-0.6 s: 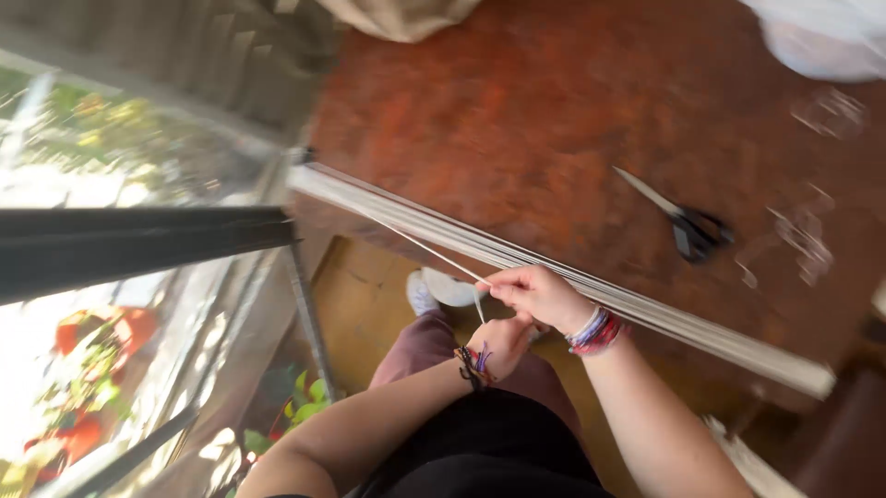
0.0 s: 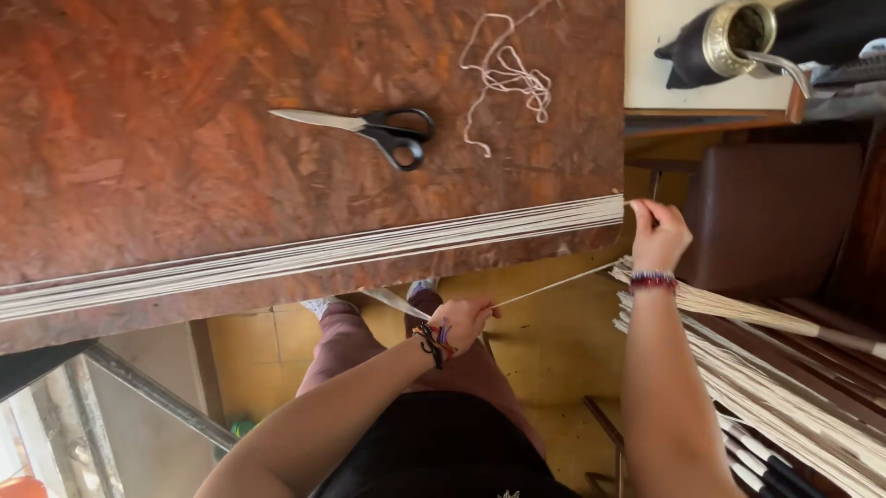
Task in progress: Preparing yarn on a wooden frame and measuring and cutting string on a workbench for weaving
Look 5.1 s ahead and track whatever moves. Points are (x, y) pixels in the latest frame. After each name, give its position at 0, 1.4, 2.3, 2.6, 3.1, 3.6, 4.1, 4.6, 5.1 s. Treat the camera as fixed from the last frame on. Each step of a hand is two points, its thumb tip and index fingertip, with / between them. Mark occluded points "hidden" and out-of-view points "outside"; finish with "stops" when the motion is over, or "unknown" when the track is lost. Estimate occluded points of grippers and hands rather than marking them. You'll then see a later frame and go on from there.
white string: (551, 286) (14, 317) (347, 343) (497, 297) (530, 263) (434, 285) (144, 324) (2, 348) (414, 344)
left hand: (489, 313)/(493, 315) (4, 327)/outside (343, 371)/(358, 358) (430, 332)/(437, 318) (455, 323)/(455, 308) (394, 302)/(391, 297) (83, 341)/(92, 340) (41, 354)/(56, 339) (398, 358)/(399, 356)
right hand: (628, 200)/(633, 202) (205, 388)/(202, 375) (308, 318)/(306, 314) (542, 243)/(547, 239) (608, 210)/(612, 208) (384, 303)/(388, 295) (244, 386)/(240, 359) (145, 392)/(153, 371) (396, 313)/(392, 303)

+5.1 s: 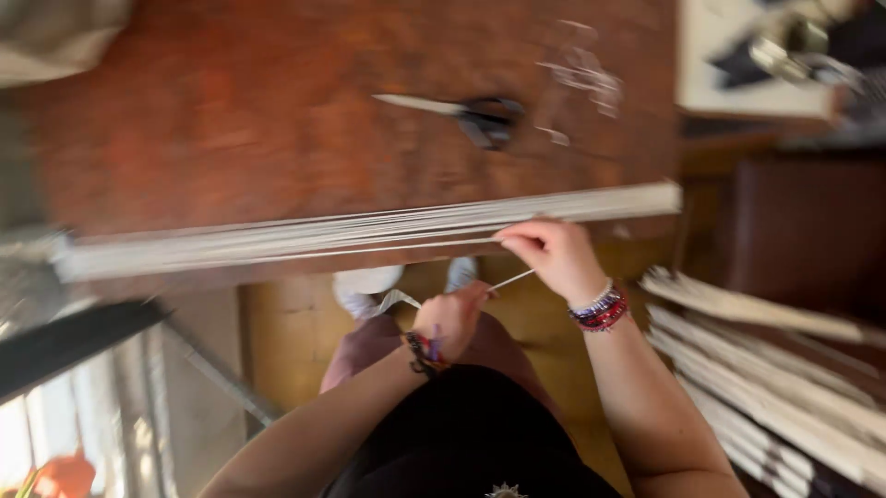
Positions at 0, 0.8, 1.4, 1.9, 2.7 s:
white string: (509, 279) (555, 253) (359, 292) (78, 271) (471, 292)
left hand: (489, 297)/(487, 298) (542, 284)/(539, 264) (315, 294)/(322, 295) (53, 275)/(66, 275) (456, 305)/(460, 299)
right hand: (502, 243)/(498, 235) (568, 247)/(562, 253) (361, 355)/(359, 333) (269, 341)/(264, 325) (472, 251)/(463, 244)

